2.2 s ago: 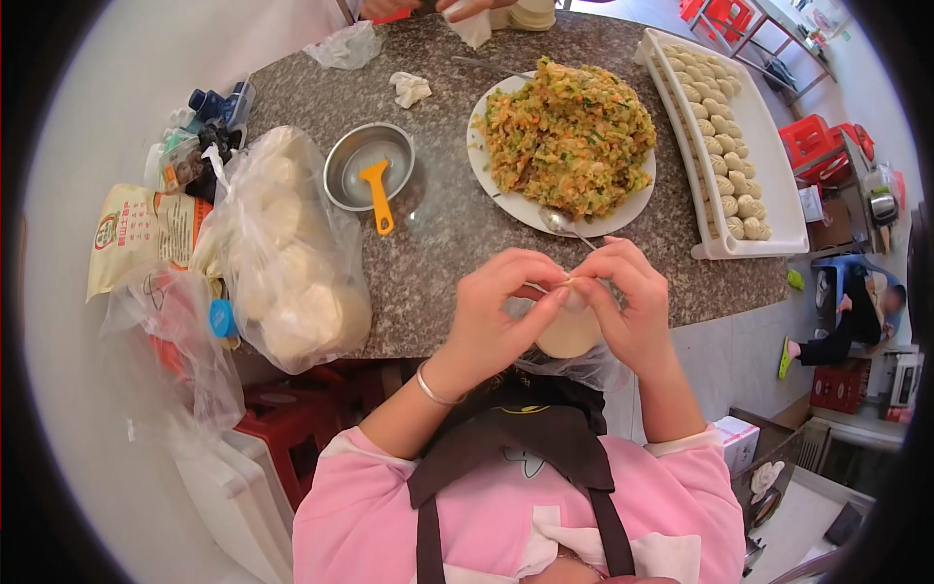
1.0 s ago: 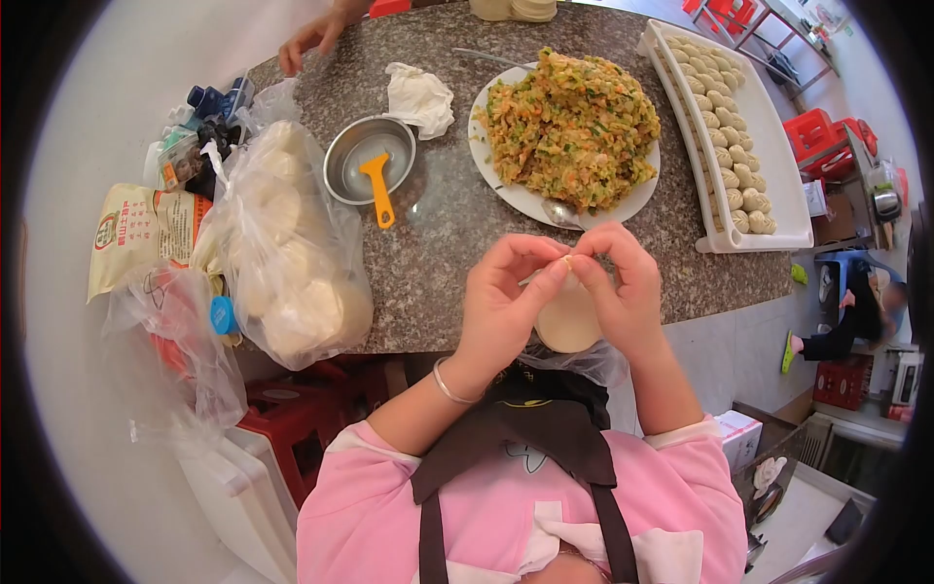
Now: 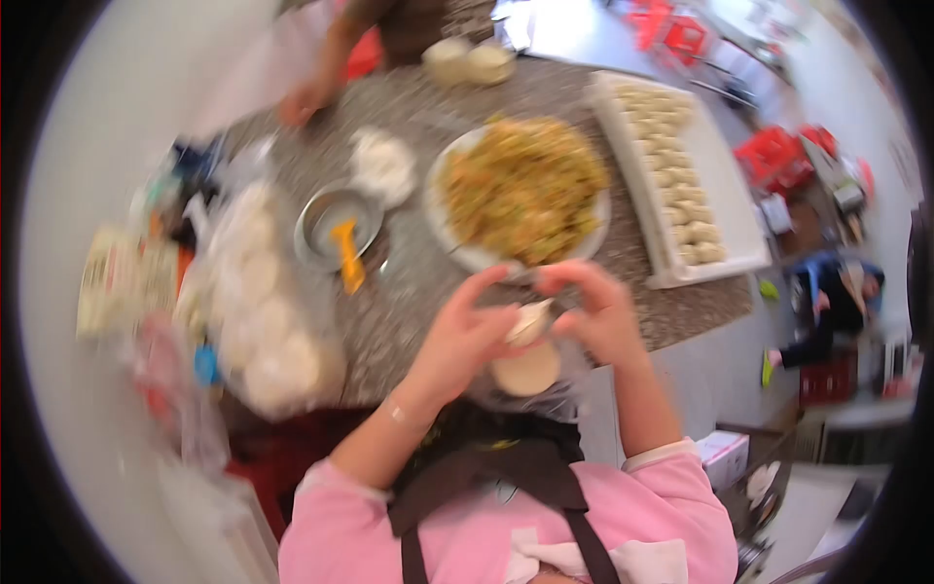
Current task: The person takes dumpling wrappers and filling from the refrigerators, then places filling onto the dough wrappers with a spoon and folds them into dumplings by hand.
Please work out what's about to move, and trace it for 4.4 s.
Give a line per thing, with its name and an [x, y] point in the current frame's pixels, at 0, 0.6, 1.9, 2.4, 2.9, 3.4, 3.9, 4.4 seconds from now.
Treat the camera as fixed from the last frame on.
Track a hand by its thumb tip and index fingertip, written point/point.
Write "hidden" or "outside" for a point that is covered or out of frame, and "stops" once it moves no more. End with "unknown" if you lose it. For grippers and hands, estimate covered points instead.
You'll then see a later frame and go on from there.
pleated dumpling: [528, 323] [749, 228] [729, 251] stops
round wrapper made into a dumpling: hidden hidden hidden [522, 359] [486, 334] [463, 305] [476, 283] [485, 288]
metal spoon: [522, 274] [522, 274] [522, 274] [522, 274] [522, 274] [488, 242] [512, 280] [519, 285]
left hand: [513, 312]/[507, 272] [508, 350]/[508, 317] [488, 354]/[485, 317] [508, 369]/[504, 339] [482, 340]/[482, 326] [436, 304]/[456, 288] [444, 269]/[476, 259] [460, 279]/[485, 265]
right hand: [542, 333]/[541, 280] [737, 230]/[744, 212] [734, 241]/[737, 228] [542, 347]/[541, 336] [576, 315]/[571, 290] [529, 283]/[514, 264] [553, 321]/[538, 302] [561, 325]/[549, 307]

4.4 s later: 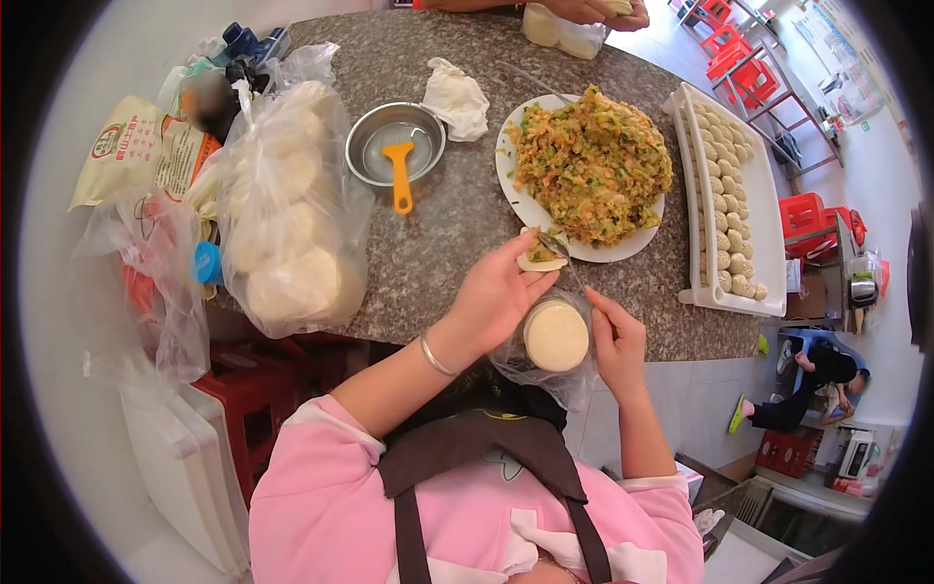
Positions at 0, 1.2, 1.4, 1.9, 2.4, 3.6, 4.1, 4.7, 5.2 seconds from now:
round wrapper made into a dumpling: [541, 251] [531, 254] [525, 252] [527, 257] [573, 294] [571, 301] [584, 301] stops
metal spoon: [563, 258] [563, 262] [558, 264] [587, 256] [595, 256] stops
left hand: [520, 234]/[546, 228] [504, 238]/[535, 234] [498, 239]/[529, 232] [531, 280]/[528, 229] [569, 313]/[569, 268] [572, 315]/[576, 292] stops
right hand: [599, 310]/[592, 289] [602, 308]/[591, 287] [598, 316]/[583, 294] [617, 305]/[613, 283] [590, 313]/[593, 295] [591, 309]/[601, 302] stops

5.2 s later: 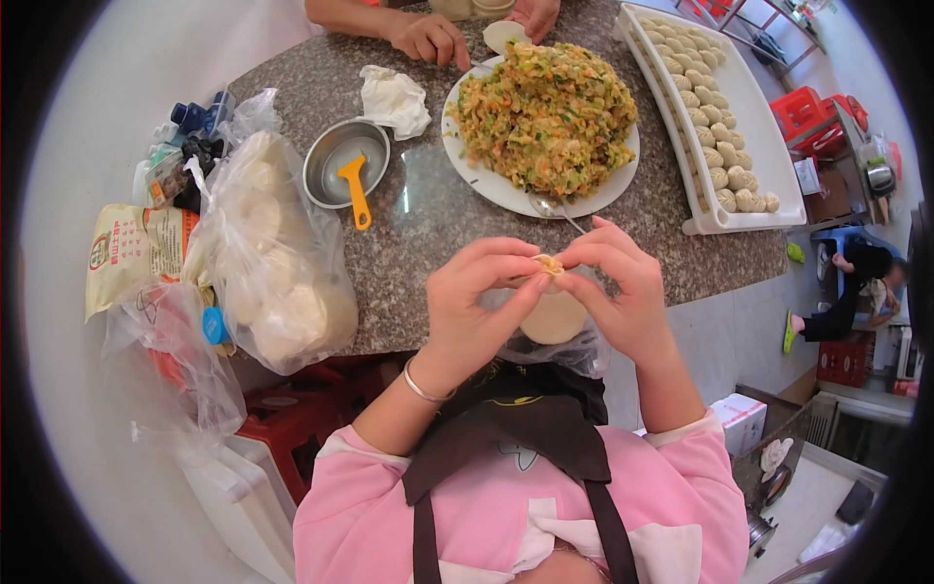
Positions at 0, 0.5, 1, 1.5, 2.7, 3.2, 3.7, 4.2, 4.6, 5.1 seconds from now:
round wrapper made into a dumpling: [549, 270] [553, 271] [560, 267] [545, 267] [569, 275] [564, 281] [564, 278] [557, 282] [553, 268] [549, 264]
left hand: [541, 286]/[538, 266] [546, 292]/[542, 270] [539, 282]/[547, 260] [544, 281]/[538, 254] [549, 283]/[553, 263] [546, 283]/[551, 270] [540, 277]/[548, 263] [543, 276]/[546, 258] [540, 261]/[542, 245] [547, 265]/[549, 241]
right hand: [567, 272]/[570, 264] [570, 266]/[575, 261] [577, 264]/[582, 257] [568, 272]/[573, 263] [576, 261]/[581, 256] [570, 268]/[576, 261] [572, 265]/[576, 259] [564, 264]/[567, 256] [562, 253]/[566, 248] [562, 251]/[568, 243]

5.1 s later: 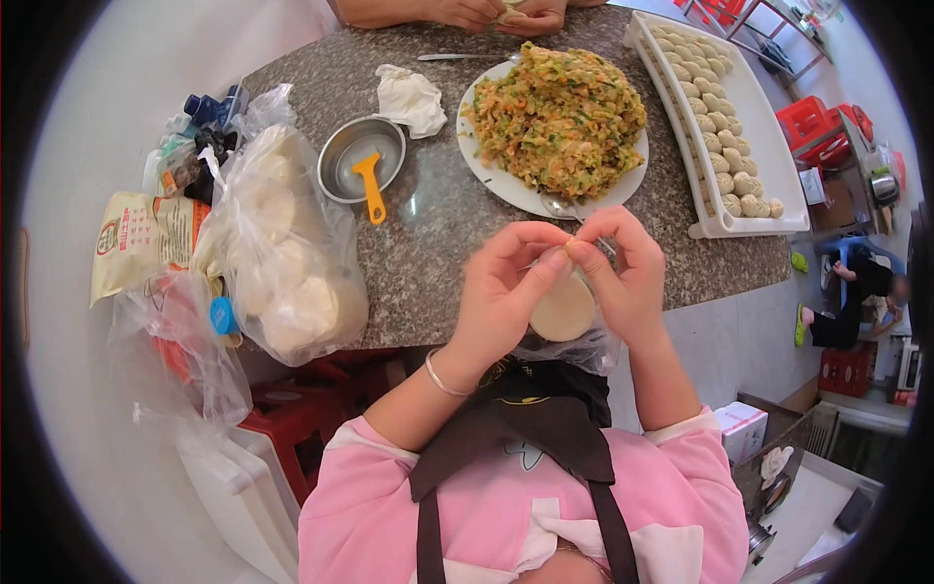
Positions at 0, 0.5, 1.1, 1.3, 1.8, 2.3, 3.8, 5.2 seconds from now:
round wrapper made into a dumpling: [562, 260] [566, 276] [675, 226] [772, 170] [770, 189] stops
crumpled white tissue: [410, 99] [410, 99] [410, 99] [410, 99] [410, 99] [410, 99] [560, 226] [370, 99]
left hand: [560, 260]/[563, 238] [545, 249]/[562, 222] [585, 260]/[567, 201] [553, 253]/[536, 191] [519, 261]/[499, 204] [454, 175]/[429, 124] [548, 222]/[552, 214] [554, 328]/[541, 284]
right hand: [574, 248]/[580, 240] [590, 254]/[585, 243] [666, 252]/[668, 203] [757, 182]/[762, 157] [778, 175]/[777, 192] [792, 175]/[789, 175] [561, 237]/[566, 241] [571, 309]/[574, 269]

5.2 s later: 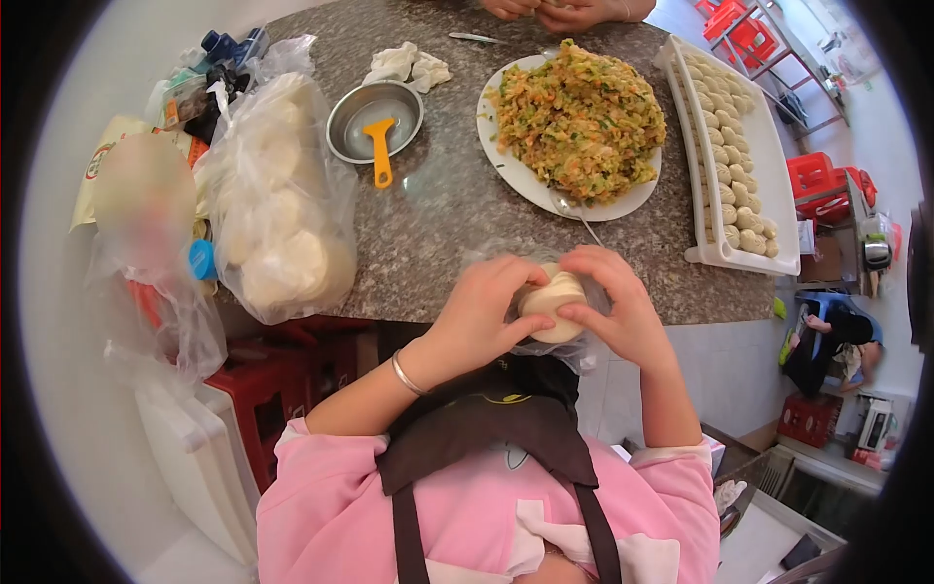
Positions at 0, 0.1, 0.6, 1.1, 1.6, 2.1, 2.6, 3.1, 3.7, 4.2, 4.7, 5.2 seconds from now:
round dough wrapper: hidden hidden hidden hidden hidden hidden hidden hidden hidden [562, 299] [565, 299] [536, 225]
stack of round dough wrappers: [553, 304] [554, 302] [565, 299] [575, 279] [562, 289] [569, 291] [568, 285] [630, 294] [559, 302] stops
left hand: [547, 323]/[541, 277] [548, 328]/[546, 282] [560, 315]/[557, 274] [581, 291]/[569, 275] [573, 299]/[559, 277] [577, 300]/[566, 274] [576, 299]/[567, 272] [525, 249]/[527, 210] [554, 307]/[557, 260] [546, 339]/[555, 303] [545, 326]/[553, 312] [510, 197]/[524, 196]
right hand: [566, 307]/[575, 268] [568, 316]/[575, 277] [584, 319]/[588, 284] [589, 307]/[597, 265] [584, 307]/[588, 270] [587, 305]/[588, 266] [586, 303]/[590, 268] [636, 296]/[639, 275] [582, 289]/[589, 272] [597, 289]/[601, 274] [626, 280]/[627, 264] [613, 267]/[612, 242]

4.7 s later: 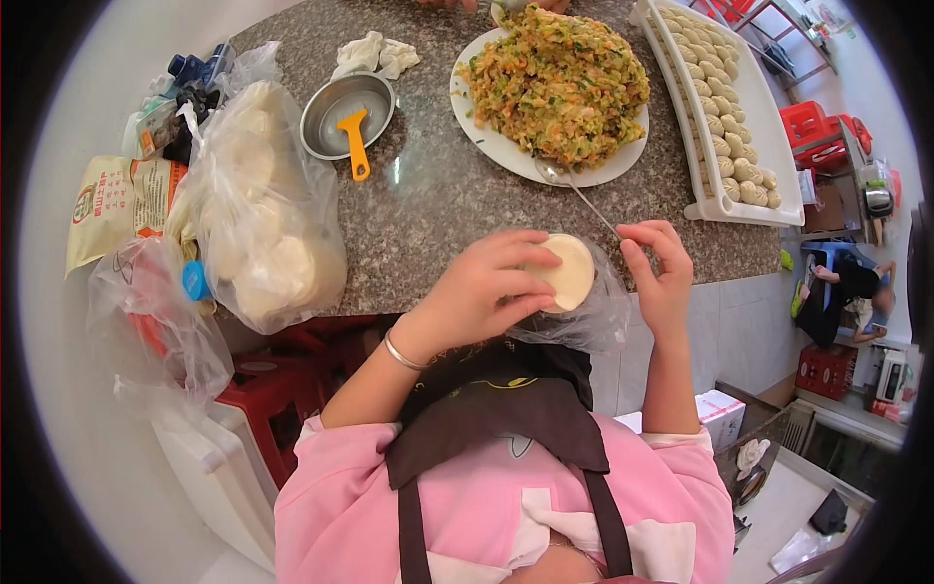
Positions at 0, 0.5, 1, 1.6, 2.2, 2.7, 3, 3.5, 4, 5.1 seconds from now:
round dough wrapper: [562, 272] [522, 197] [510, 203] [527, 190] [530, 194] [528, 191] [515, 188] [513, 194] [541, 199] [566, 214]
metal spoon: [572, 187] [578, 191] [592, 181] [558, 207] [574, 192] [556, 198] [549, 192] [546, 201] [578, 186] [591, 180]
left hand: [544, 302]/[550, 287] [490, 172]/[505, 169] [480, 187]/[510, 181] [489, 165]/[537, 164] [496, 176]/[537, 169] [490, 169]/[534, 167] [479, 168]/[522, 164] [474, 175]/[512, 166] [537, 220]/[531, 174] [553, 233]/[555, 204]
right hand: [624, 245]/[623, 229] [610, 233]/[606, 206] [624, 225]/[616, 205] [607, 243]/[595, 225] [601, 228]/[591, 210] [596, 236]/[585, 218] [593, 224]/[580, 205] [601, 238]/[588, 217] [605, 222]/[604, 203] [591, 230]/[594, 215]

